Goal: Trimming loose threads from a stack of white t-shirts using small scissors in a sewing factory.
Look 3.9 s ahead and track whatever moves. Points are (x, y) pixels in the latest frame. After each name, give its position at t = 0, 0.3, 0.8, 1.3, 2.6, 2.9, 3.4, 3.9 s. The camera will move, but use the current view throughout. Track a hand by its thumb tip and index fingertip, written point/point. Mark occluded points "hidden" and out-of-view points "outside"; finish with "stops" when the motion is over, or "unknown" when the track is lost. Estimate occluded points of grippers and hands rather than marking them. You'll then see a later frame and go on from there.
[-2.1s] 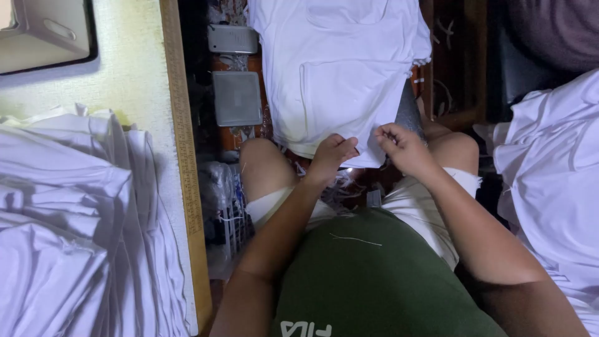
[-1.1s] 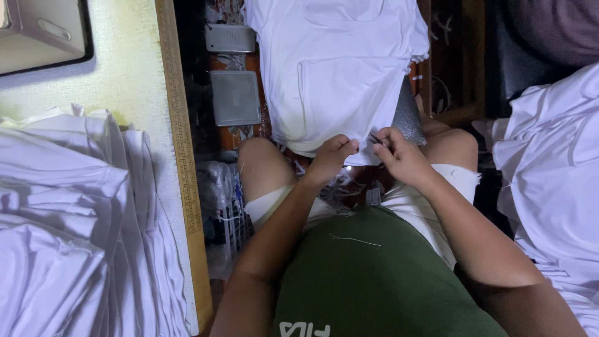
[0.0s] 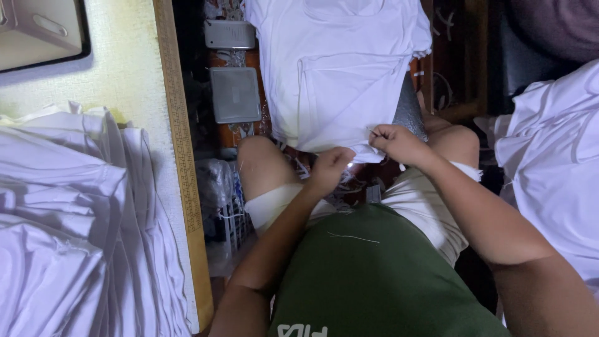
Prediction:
small black thread snips: (376, 136) (368, 118) (377, 138) (381, 138) (380, 140) (375, 123) (374, 120) (369, 108)
left hand: (352, 154)/(355, 154) (372, 143)/(369, 145) (364, 138)/(364, 143) (362, 137)/(361, 145) (347, 162)/(351, 161) (362, 155)/(357, 140) (367, 153)/(357, 138) (368, 140)/(367, 144)
right hand: (372, 141)/(373, 145) (363, 126)/(366, 133) (372, 140)/(371, 135) (382, 145)/(385, 134) (374, 147)/(374, 146) (372, 132)/(370, 136) (368, 130)/(371, 136) (363, 117)/(366, 124)

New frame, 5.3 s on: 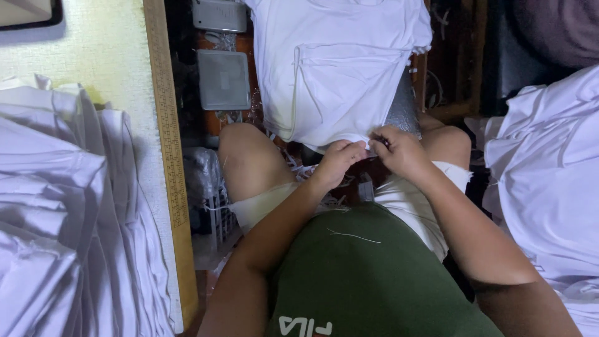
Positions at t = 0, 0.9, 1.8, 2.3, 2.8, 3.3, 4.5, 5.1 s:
small black thread snips: (378, 139) (384, 124) (370, 130) (375, 132) (370, 129) (367, 132) (364, 136) (360, 133)
left hand: (366, 142)/(366, 146) (359, 124)/(356, 135) (362, 129)/(359, 137) (360, 131)/(359, 139) (362, 133)/(361, 141) (363, 133)/(364, 141) (361, 139)/(358, 154) (356, 141)/(352, 156)
right hand: (372, 144)/(373, 136) (369, 121)/(370, 120) (371, 136)/(373, 129) (374, 139)/(378, 127) (374, 134)/(377, 130) (368, 137)/(373, 130) (366, 142)/(371, 135) (362, 135)/(368, 137)

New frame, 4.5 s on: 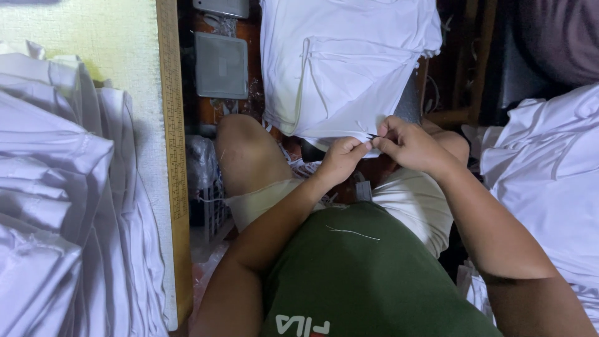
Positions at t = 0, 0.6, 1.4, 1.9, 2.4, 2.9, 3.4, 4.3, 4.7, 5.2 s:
small black thread snips: (374, 138) (371, 134) (367, 132) (372, 112) (370, 148) (386, 116) (387, 114) (378, 115) (399, 133) (380, 137)
left hand: (369, 140)/(366, 155) (364, 142)/(359, 157) (361, 145)/(355, 160) (363, 147)/(356, 162) (321, 92)/(327, 94) (375, 146)/(370, 127) (375, 141)/(370, 126) (372, 140)/(369, 151) (364, 137)/(364, 142) (371, 142)/(367, 149)
right hand: (376, 144)/(381, 137) (373, 137)/(378, 139) (365, 139)/(371, 140) (367, 119)/(366, 114) (369, 153)/(370, 143) (377, 119)/(378, 131) (379, 124)/(381, 132) (371, 117)/(366, 115) (391, 134)/(388, 130) (376, 140)/(373, 129)

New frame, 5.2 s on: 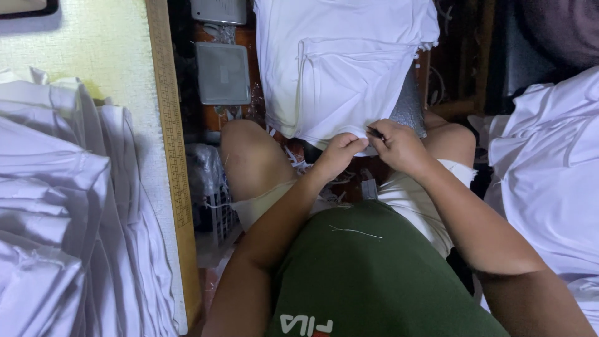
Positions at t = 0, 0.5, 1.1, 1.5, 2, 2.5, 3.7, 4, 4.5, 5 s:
small black thread snips: (376, 134) (387, 131) (377, 133) (368, 150) (359, 144) (366, 117) (371, 126) (381, 119) (369, 128) (370, 125)
left hand: (368, 139)/(364, 147) (361, 132)/(361, 141) (366, 134)/(364, 145) (300, 61)/(290, 50) (346, 157)/(349, 161) (368, 146)/(363, 135) (360, 127)/(361, 135) stops
right hand: (372, 137)/(368, 127) (384, 137)/(386, 128) (378, 138)/(380, 134) (359, 160)/(364, 139) (363, 150)/(364, 139) (361, 123)/(364, 133) (364, 131)/(363, 127) (378, 121)/(379, 114) (370, 133)/(372, 125) (370, 129)/(373, 126)

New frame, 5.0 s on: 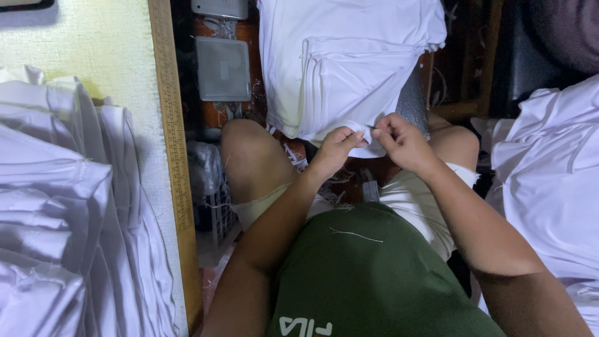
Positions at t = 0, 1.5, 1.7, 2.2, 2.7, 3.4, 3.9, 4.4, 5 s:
small black thread snips: (375, 129) (376, 137) (375, 142) (383, 130) (448, 93) (380, 137) (379, 136) (375, 134) (380, 141)
left hand: (364, 132)/(364, 140) (361, 133)/(360, 145) (361, 131)/(359, 145) (362, 135)/(357, 149) (361, 133)/(355, 148) (364, 135)/(357, 151) (363, 134)/(354, 152) (362, 139)/(356, 154) (323, 94)/(317, 93)
right hand: (376, 133)/(379, 131) (377, 145)/(382, 134) (374, 150)/(379, 138) (371, 144)/(382, 118) (437, 95)/(450, 89) (385, 146)/(388, 135) (383, 144)/(386, 136) (377, 135)/(377, 134) (380, 146)/(379, 138)

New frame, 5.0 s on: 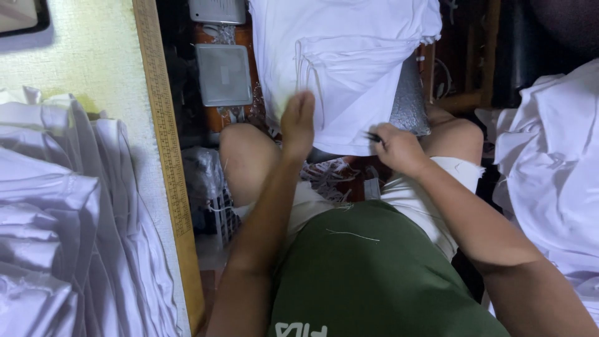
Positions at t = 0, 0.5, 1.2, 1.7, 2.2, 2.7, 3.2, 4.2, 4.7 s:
small black thread snips: (375, 139) (374, 116) (391, 106) (387, 113) (369, 123) (379, 119) (365, 145) (374, 122) (376, 126)
stack of white t-shirts: (337, 60) (339, 61) (339, 56) (336, 56) (336, 57) (335, 57) (333, 35) stops
left hand: (313, 95)/(309, 93) (354, 145)/(356, 139) (357, 120)/(356, 129) (355, 119)/(355, 125) (355, 119)/(353, 126) (348, 107)/(346, 116) (332, 134)/(334, 136) (360, 135)/(361, 130) (355, 129)/(353, 136)
right hand: (375, 144)/(374, 135) (371, 123)/(373, 129) (380, 111)/(378, 108) (382, 112)/(378, 115) (369, 128)/(373, 122) (376, 125)/(380, 118) (367, 151)/(367, 140) (367, 139)/(367, 132) (364, 140)/(364, 132)

